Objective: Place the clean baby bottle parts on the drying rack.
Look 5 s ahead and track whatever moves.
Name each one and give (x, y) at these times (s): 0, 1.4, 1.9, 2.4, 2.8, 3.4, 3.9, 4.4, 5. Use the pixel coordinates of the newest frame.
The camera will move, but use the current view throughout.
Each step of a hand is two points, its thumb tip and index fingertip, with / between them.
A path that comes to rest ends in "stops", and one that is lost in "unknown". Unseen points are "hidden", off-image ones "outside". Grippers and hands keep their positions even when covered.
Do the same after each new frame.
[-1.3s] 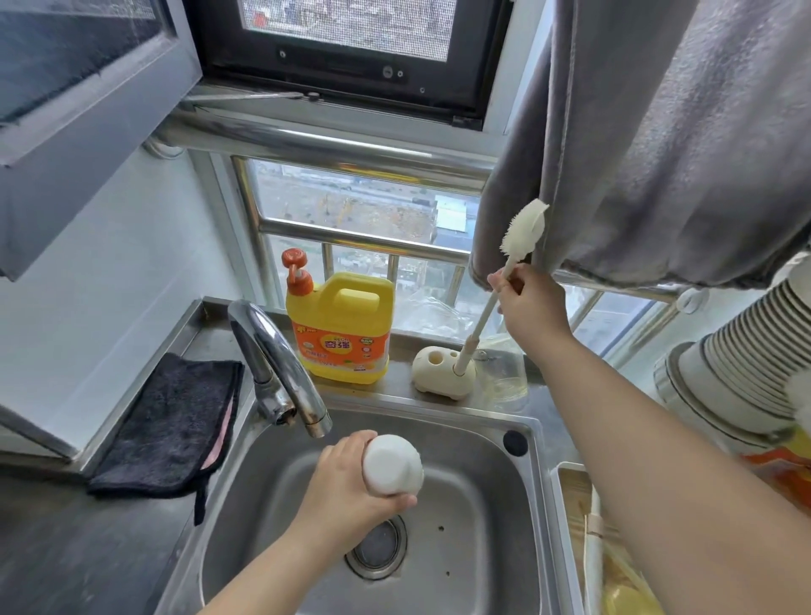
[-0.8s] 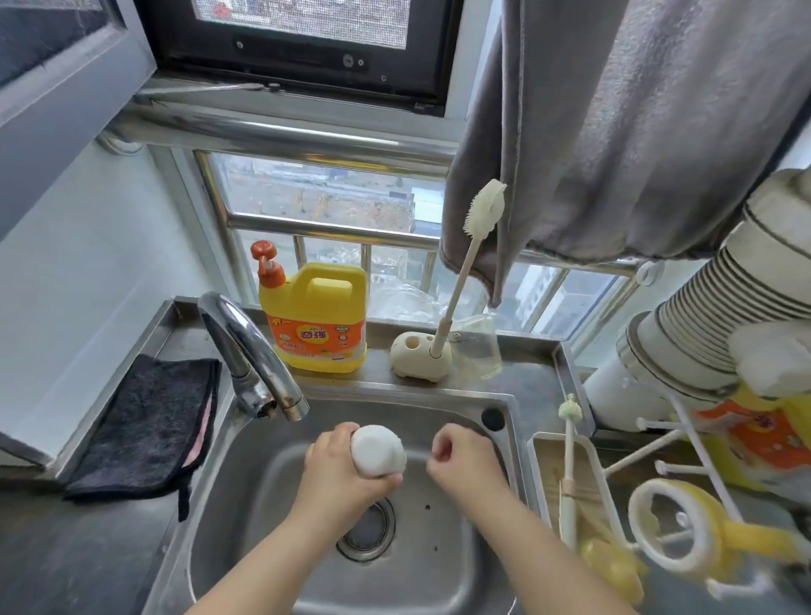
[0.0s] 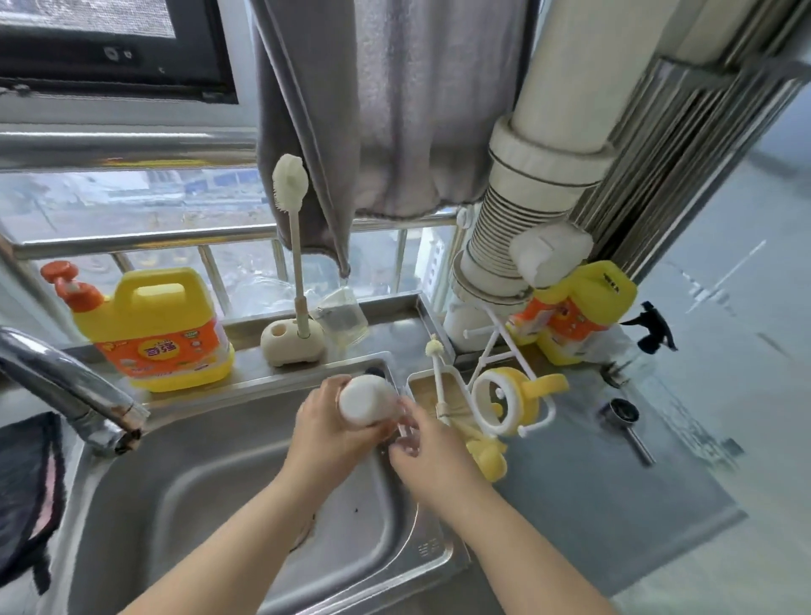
white rounded bottle cap: (369, 401) (467, 337) (470, 334) (437, 346) (414, 395) (395, 418) (374, 431) (394, 430) (438, 379)
small beige-tipped nipple brush: (441, 399) (441, 399) (441, 399) (441, 399) (441, 399) (442, 403) (432, 399) (424, 416) (443, 425)
left hand: (402, 425)/(365, 385) (483, 348)/(455, 321) (491, 342)/(460, 314) (450, 340)/(429, 331) (424, 393)/(405, 378) (403, 417)/(387, 394) (381, 430)/(363, 402) (403, 430)/(386, 406) (437, 385)/(424, 356)
right hand: (394, 440)/(387, 387) (526, 324)/(517, 303) (518, 322)/(508, 301) (520, 320)/(510, 300) (472, 326)/(456, 306) (451, 420)/(449, 420) (435, 415)/(443, 415) (424, 434)/(425, 425) (438, 452)/(442, 431)

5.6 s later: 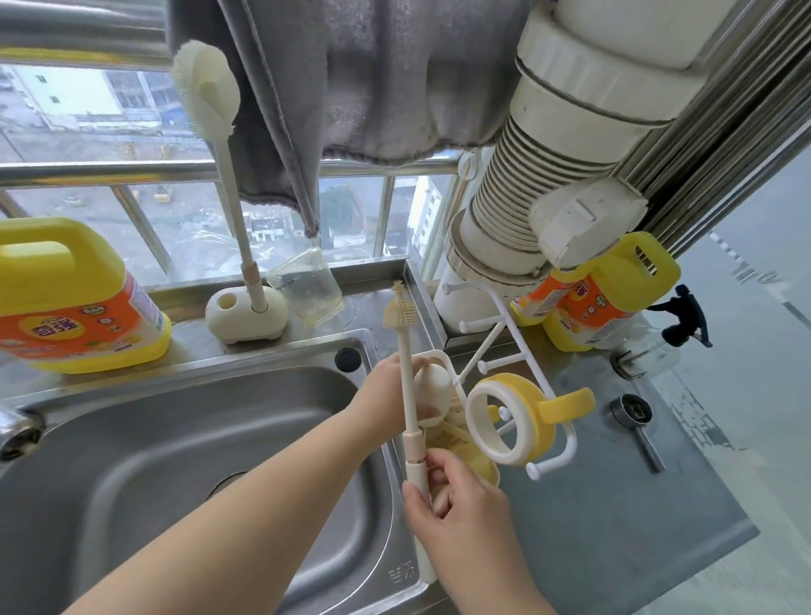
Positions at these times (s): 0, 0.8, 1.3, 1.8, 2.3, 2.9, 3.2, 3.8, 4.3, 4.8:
white rounded bottle cap: (432, 387) (426, 389) (426, 389) (426, 389) (426, 389) (435, 380) (405, 369) (408, 392) (438, 402) (429, 393)
small beige-tipped nipple brush: (413, 441) (198, 290) (209, 250) (208, 260) stops
thin white straw brush: hidden hidden hidden hidden hidden (425, 464) (425, 431) (420, 446) (437, 490) (424, 484)
left hand: (440, 407)/(435, 359) (63, 501)/(56, 490) (109, 483)/(98, 473) (118, 494)/(115, 487) (340, 448)/(344, 416) (444, 382)/(427, 352) (414, 370)/(396, 336) (425, 403)/(406, 365) (455, 410)/(429, 381) (432, 372)/(412, 367)
right hand: (402, 491)/(403, 454) (176, 350)/(182, 337) (208, 264)/(198, 275) (210, 289)/(215, 283) (372, 451)/(364, 420) (436, 441)/(430, 435) (426, 430)/(421, 433) (413, 442)/(409, 452) (427, 513)/(422, 497) (412, 494)/(406, 489)

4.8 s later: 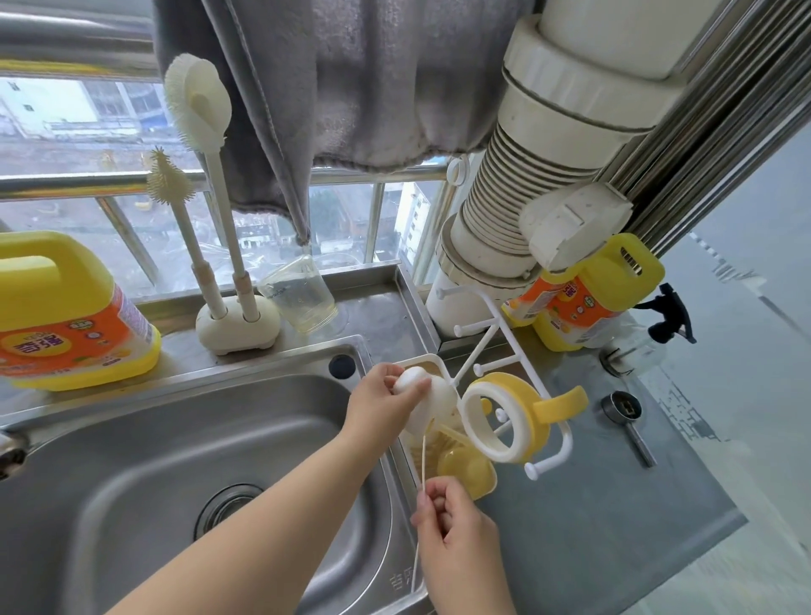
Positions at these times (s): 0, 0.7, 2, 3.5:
thin white straw brush: (423, 488) (413, 480) (240, 290) (230, 283)
left hand: (428, 377)/(408, 372) (435, 415)/(422, 370) (181, 423)/(186, 416) (163, 504)/(163, 500)
right hand: (412, 500)/(406, 494) (404, 492)/(400, 479) (228, 269)/(229, 269) (284, 308)/(334, 261)

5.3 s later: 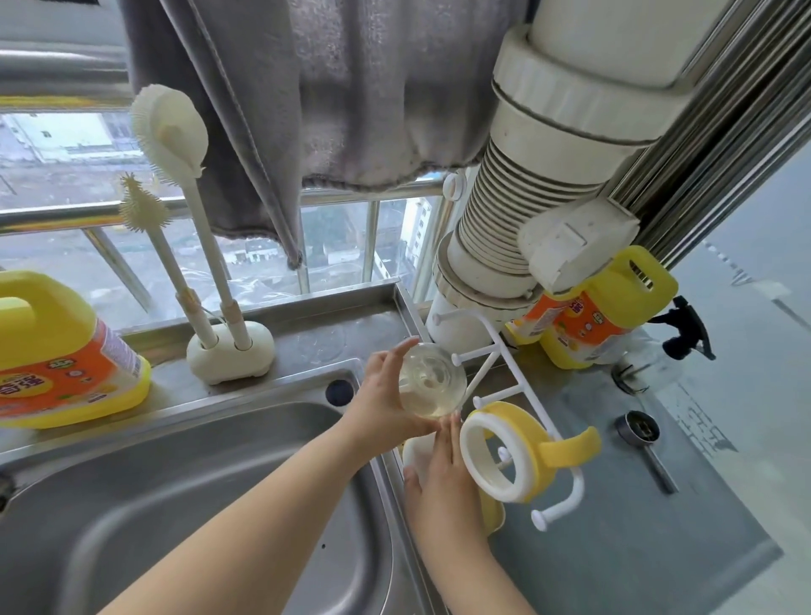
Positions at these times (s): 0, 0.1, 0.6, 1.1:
clear baby bottle: (430, 382) (428, 385) (425, 389) (418, 398)
left hand: (447, 422)/(422, 336) (439, 429)/(423, 338) (430, 417)/(401, 346) (309, 474)/(301, 408)
right hand: (399, 499)/(448, 447) (399, 472)/(447, 436) (401, 475)/(446, 420) (334, 508)/(351, 436)

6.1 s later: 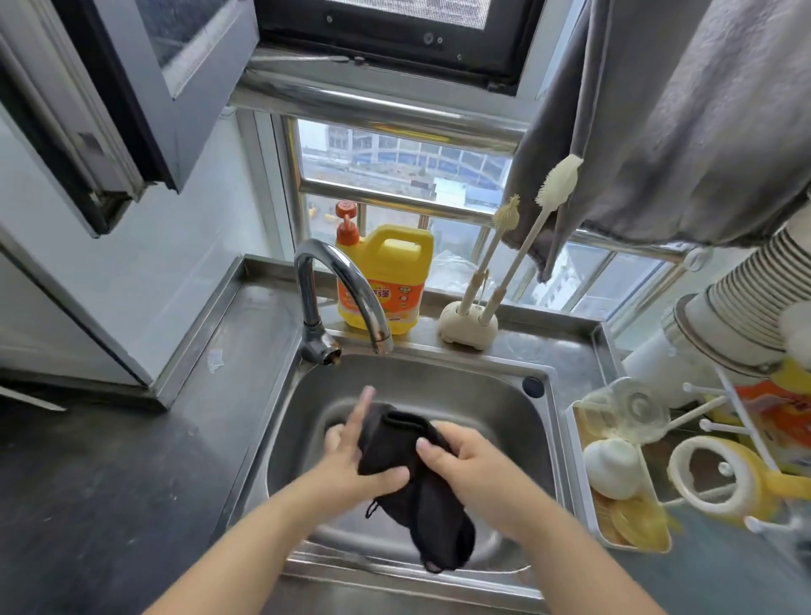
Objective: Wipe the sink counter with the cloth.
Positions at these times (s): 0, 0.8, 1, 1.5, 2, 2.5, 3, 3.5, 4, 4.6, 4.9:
dark grey and pink cloth: (416, 484) (441, 482) (433, 453) (418, 484) (330, 502) (302, 576) outside outside (215, 562) (251, 374) (219, 481)
left hand: (401, 516)/(388, 408) (433, 409)/(443, 401) (398, 408)/(387, 415) (369, 459)/(378, 457) (226, 535)/(256, 528) outside outside/(341, 594) outside (176, 582)/(147, 568) (134, 472)/(130, 451) (163, 475)/(167, 468)
right hand: (413, 441)/(398, 447) (545, 397)/(462, 419) (484, 441)/(467, 438) (455, 502)/(461, 483) (332, 558)/(288, 510) outside outside/(368, 595) outside outside/(182, 570) (221, 384)/(240, 349) (182, 550)/(187, 491)

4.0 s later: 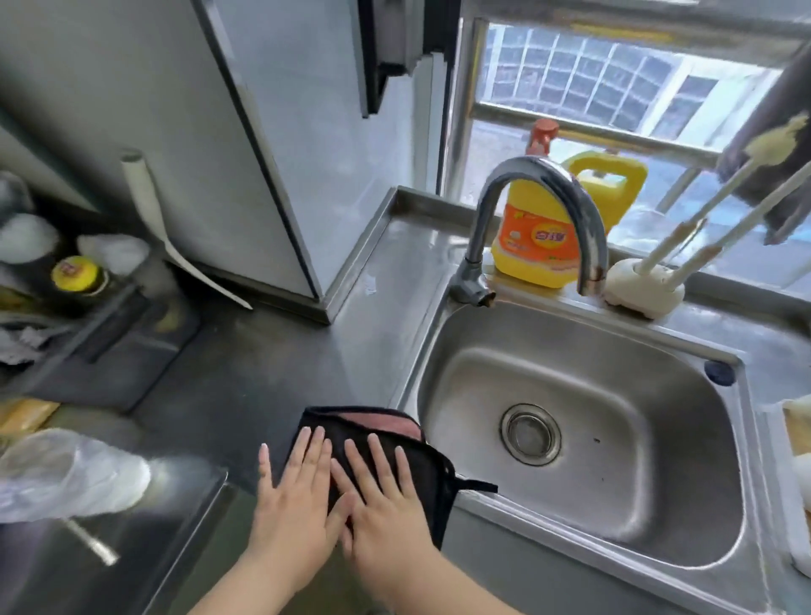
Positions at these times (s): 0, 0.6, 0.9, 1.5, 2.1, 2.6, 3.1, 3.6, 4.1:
dark grey and pink cloth: (374, 467) (404, 305) (377, 397) (570, 543) (625, 568) (520, 521) (419, 441) (376, 330) (377, 337)
left hand: (349, 474)/(316, 455) (321, 371)/(311, 353) (341, 380)/(334, 375) (484, 557)/(493, 514) outside/(593, 554) (473, 533)/(507, 511) (399, 445)/(412, 435) (367, 406)/(381, 368) (383, 417)/(395, 374)
right hand: (339, 516)/(345, 465) (378, 310)/(395, 280) (344, 449)/(346, 399) (560, 542)/(536, 498) (623, 595)/(609, 549) (495, 596)/(504, 512) (445, 471)/(426, 435) (410, 352)/(393, 347) (391, 339)/(392, 304)

